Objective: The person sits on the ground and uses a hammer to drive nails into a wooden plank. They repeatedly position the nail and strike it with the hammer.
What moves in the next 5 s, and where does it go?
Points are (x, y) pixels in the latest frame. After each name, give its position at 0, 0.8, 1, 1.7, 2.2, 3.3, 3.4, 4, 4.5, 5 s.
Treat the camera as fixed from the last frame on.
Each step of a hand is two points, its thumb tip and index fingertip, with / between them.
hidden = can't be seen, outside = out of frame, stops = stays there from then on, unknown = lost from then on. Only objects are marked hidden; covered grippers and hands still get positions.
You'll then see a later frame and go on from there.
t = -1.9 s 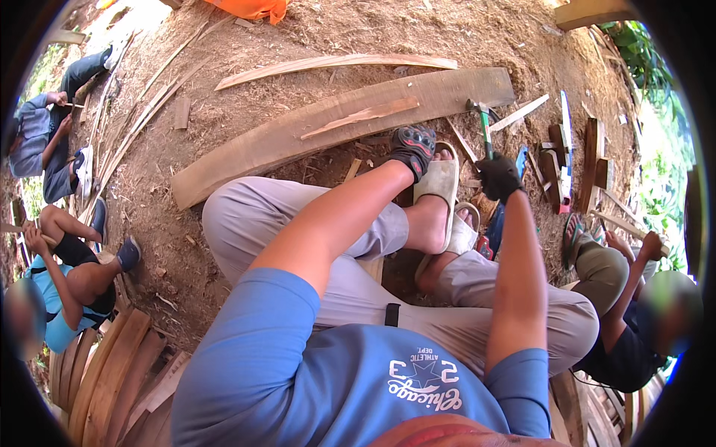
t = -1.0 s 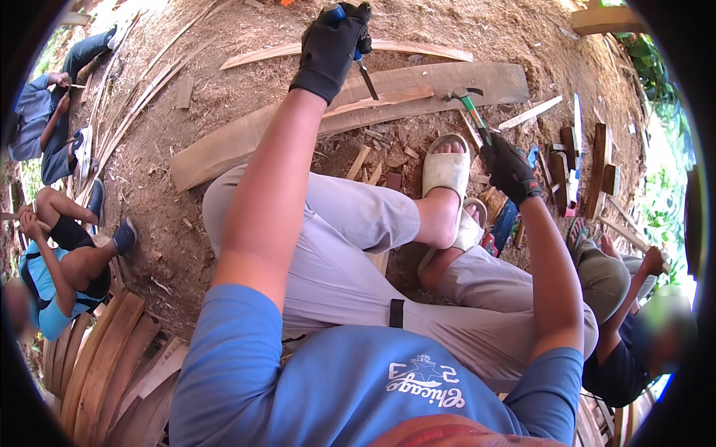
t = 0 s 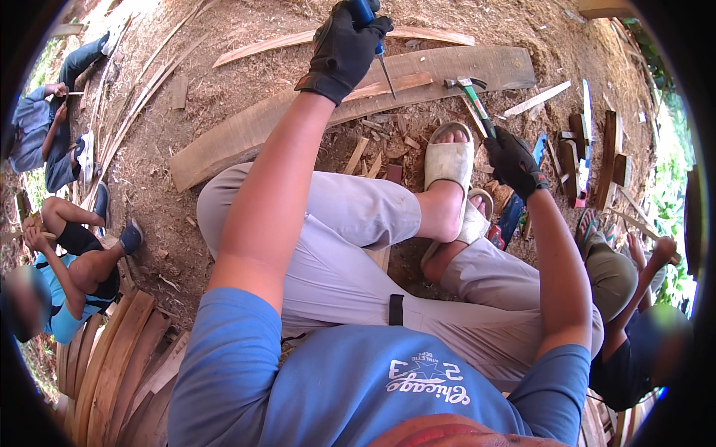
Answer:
green-handled claw hammer: (479, 107) (478, 108) (477, 108) (477, 109) (478, 109) (476, 107) (478, 104) (468, 52) (497, 74) (482, 48)
blue-handled chisel: (377, 47) (369, 58) (382, 53) (394, 43) (393, 44) (390, 56) stops
left hand: (391, 16)/(377, 11) (378, 4)/(377, 19) (393, 20)/(388, 23) (416, 49)/(408, 36) (411, 49)/(404, 34) (406, 65)/(394, 46) (411, 65)/(391, 47) (412, 66)/(396, 59) (417, 69)/(401, 63) (416, 66)/(401, 62)
right hand: (488, 138)/(486, 139) (485, 141)/(486, 144) (483, 142)/(485, 145) (484, 143)/(487, 148) (483, 143)/(486, 147) (483, 140)/(486, 139) (486, 135)/(489, 135) (530, 116)/(521, 72) (538, 163)/(539, 132) (528, 154)/(533, 112)

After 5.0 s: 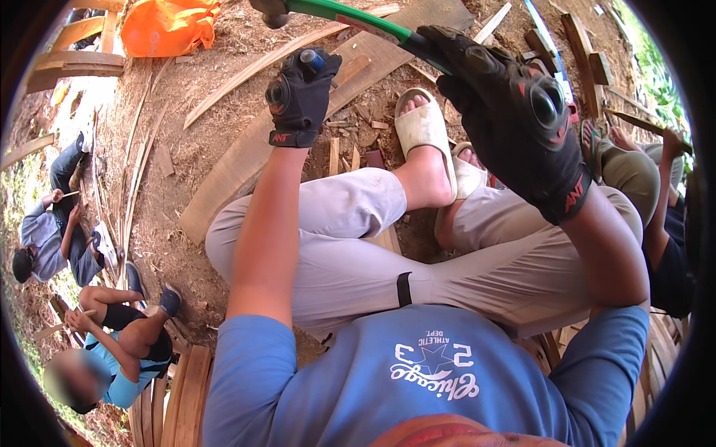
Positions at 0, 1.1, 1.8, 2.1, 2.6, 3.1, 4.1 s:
green-handled claw hammer: (358, 20) (378, 65) (384, 75) (390, 73) stops
blue-handled chisel: (314, 64) (317, 66) (305, 70) (257, 70) (270, 82) (268, 82) (279, 80)
left hand: (339, 60)/(328, 62) (340, 66)/(329, 67) (312, 59)/(304, 57) (242, 60)/(242, 54) (271, 47)/(266, 54) (277, 51)/(265, 73) (298, 57)/(292, 73)
right hand: (458, 91)/(435, 49) (454, 113)/(431, 75) (428, 103)/(429, 98) (431, 102)/(423, 90) (433, 103)/(423, 89) (435, 99)/(420, 87) (434, 95)/(421, 82)

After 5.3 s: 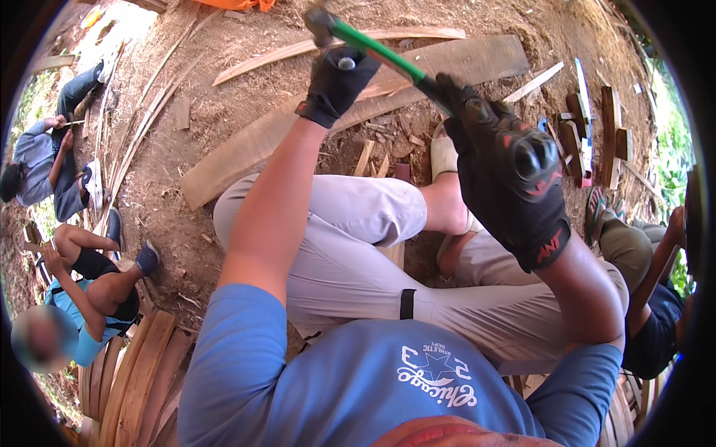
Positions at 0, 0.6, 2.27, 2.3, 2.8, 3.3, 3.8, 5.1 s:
green-handled claw hammer: (383, 54) (438, 94) (435, 66) (429, 53) (399, 83) (396, 47) (412, 65) (440, 92)
left hand: (376, 56)/(365, 67) (361, 46)/(352, 65) (381, 58)/(371, 75) (382, 59)/(372, 76) (385, 64)/(377, 73) (378, 65)/(375, 71) (376, 58)/(370, 74) (376, 45)/(367, 64)
right hand: (464, 129)/(440, 83) (470, 132)/(467, 125) (472, 117)/(466, 94) (473, 112)/(465, 84) (476, 143)/(461, 108) (479, 144)/(465, 104) (471, 121)/(460, 90) (469, 128)/(463, 113)

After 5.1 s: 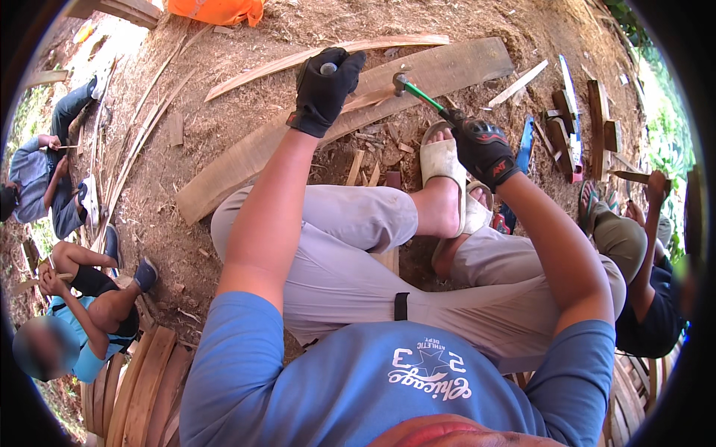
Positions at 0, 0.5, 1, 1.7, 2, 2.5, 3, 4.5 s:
green-handled claw hammer: (425, 98) (425, 98) (421, 66) (365, 83) (375, 86) (412, 57) (427, 98) (425, 97)
blue-handled chisel: (331, 73) (335, 77) (337, 75) (336, 75) (336, 75) (336, 75) (318, 85) (339, 80)
left hand: (359, 56)/(352, 76) (364, 63)/(357, 81) (366, 61)/(358, 78) (366, 78)/(373, 68) (365, 79)/(367, 80) (364, 62)/(360, 83) (300, 47)/(306, 65) (366, 61)/(357, 84)
right hand: (455, 133)/(449, 118) (456, 133)/(451, 122) (462, 111)/(453, 90) (455, 148)/(436, 115) (456, 146)/(437, 108) (461, 110)/(451, 84) (451, 132)/(454, 125) (454, 131)/(451, 122)

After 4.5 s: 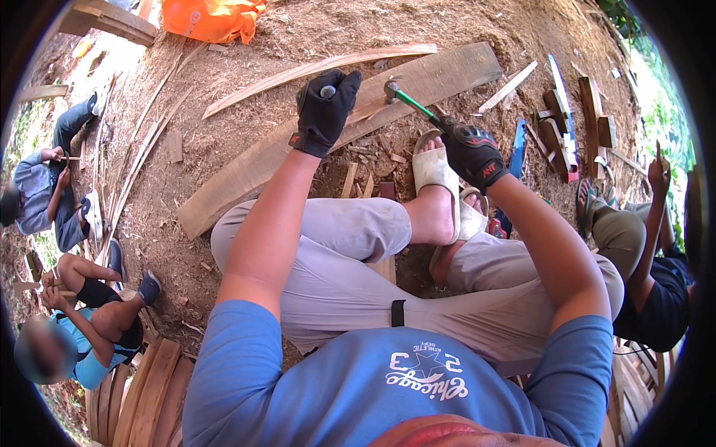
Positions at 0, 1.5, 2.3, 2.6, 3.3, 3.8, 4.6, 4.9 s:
green-handled claw hammer: (416, 106) (370, 101) (364, 89) (420, 88) (410, 113) stops
blue-handled chisel: (330, 95) hidden (333, 90) (333, 86) (314, 89) (329, 90) (335, 91) (336, 91)
left hand: (355, 75)/(348, 98) (358, 78)/(354, 89) (361, 76)/(358, 91) (357, 69)/(351, 90) (305, 52)/(305, 73) (341, 59)/(337, 77) (350, 62)/(345, 83) (351, 62)/(346, 84)
right hand: (446, 139)/(443, 130) (450, 170)/(440, 142) (441, 161)/(434, 147) (451, 138)/(445, 115) (442, 143)/(442, 145) (438, 142)/(432, 130) stops

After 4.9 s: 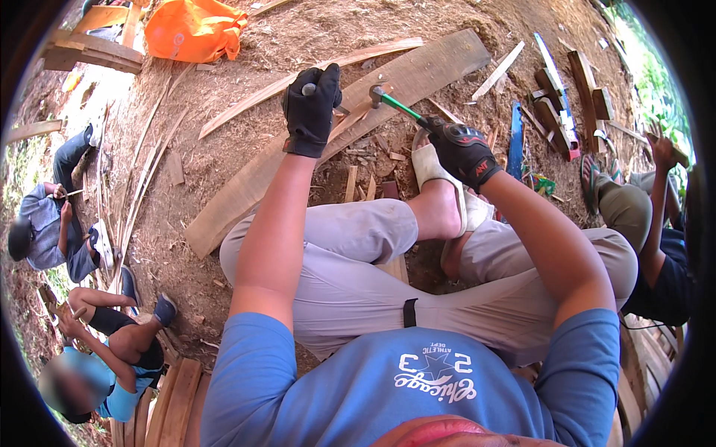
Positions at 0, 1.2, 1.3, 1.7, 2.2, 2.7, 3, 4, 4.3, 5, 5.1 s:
green-handled claw hammer: (403, 108) (401, 108) (402, 107) (402, 108) (401, 108) (400, 107) (401, 107) (327, 71) (319, 54) (402, 96) (404, 97)
right hand: (433, 137)/(430, 126) (433, 137)/(429, 129) (434, 137)/(430, 129) (433, 137)/(429, 129) (432, 137)/(428, 129) (433, 138)/(428, 129) (433, 138)/(428, 128) (423, 124)/(405, 98) (410, 113)/(398, 77) (437, 128)/(432, 119) (437, 128)/(431, 119)

